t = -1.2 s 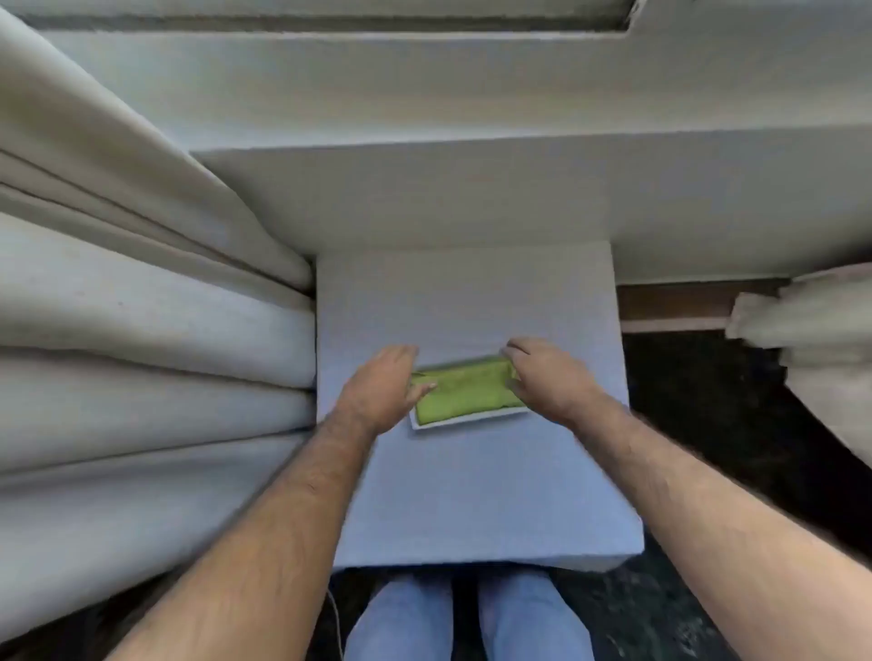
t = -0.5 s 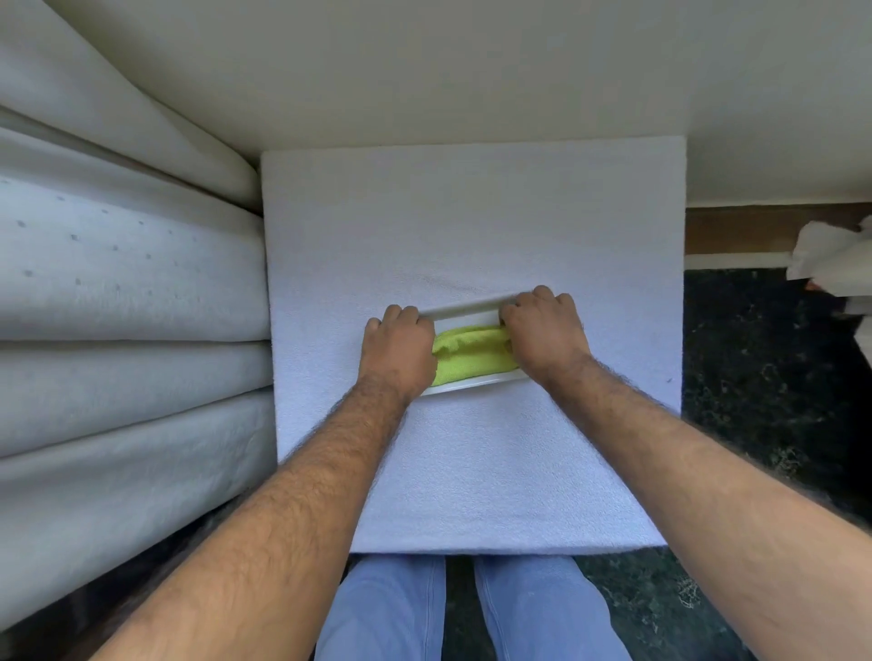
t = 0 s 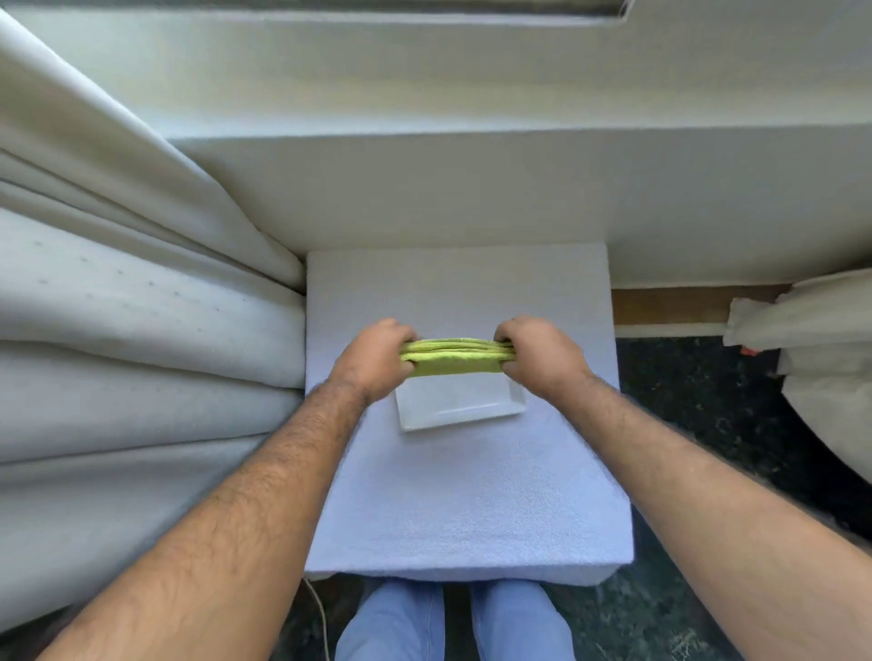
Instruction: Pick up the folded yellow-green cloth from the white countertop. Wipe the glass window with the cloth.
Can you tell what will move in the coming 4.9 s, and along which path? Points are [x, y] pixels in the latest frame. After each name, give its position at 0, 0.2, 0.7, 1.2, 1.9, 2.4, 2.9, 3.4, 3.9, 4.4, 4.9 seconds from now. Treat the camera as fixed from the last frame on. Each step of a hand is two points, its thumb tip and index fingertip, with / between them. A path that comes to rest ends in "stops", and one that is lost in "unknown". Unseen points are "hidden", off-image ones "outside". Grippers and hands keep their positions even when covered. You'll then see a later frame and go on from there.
folded yellow-green cloth: [456, 357] [452, 270] hidden hidden hidden hidden hidden hidden hidden hidden hidden
left hand: [405, 363]/[415, 341] [391, 281]/[391, 258] unknown
right hand: [514, 357]/[499, 344] [518, 280]/[515, 257] unknown

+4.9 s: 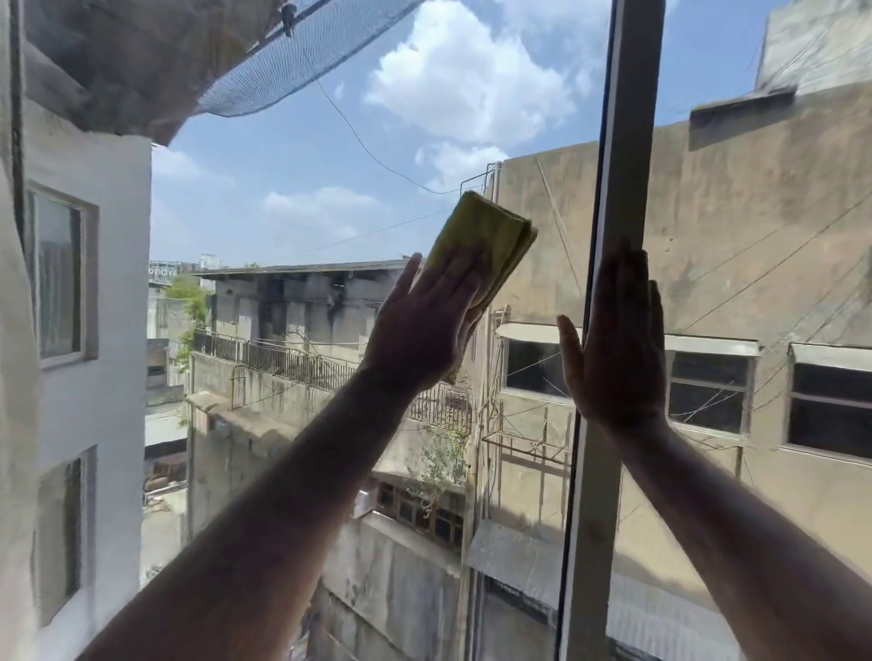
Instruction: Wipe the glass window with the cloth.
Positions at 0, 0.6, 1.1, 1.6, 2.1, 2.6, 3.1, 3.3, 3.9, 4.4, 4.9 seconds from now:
folded yellow-green cloth: [466, 277] [462, 312] [479, 377] [492, 325] [291, 270] [282, 318] [484, 353] [290, 304] [386, 300] [388, 303] [436, 343]
left hand: [469, 301]/[474, 252] [464, 338]/[472, 287] [483, 405]/[492, 361] [506, 353]/[510, 303] [320, 271]/[282, 237] [312, 322]/[280, 284] [483, 380]/[500, 336] [316, 315]/[287, 274] [398, 295]/[394, 266] [372, 272]/[359, 244] [409, 316]/[404, 297]
right hand: [572, 312]/[622, 256] [575, 311]/[624, 257] [589, 315]/[623, 258] [579, 309]/[622, 257] [578, 309]/[623, 257] [580, 310]/[624, 258] [581, 310]/[623, 257] [581, 312]/[625, 256] [581, 315]/[624, 257] [573, 315]/[622, 258] [437, 420]/[453, 351]

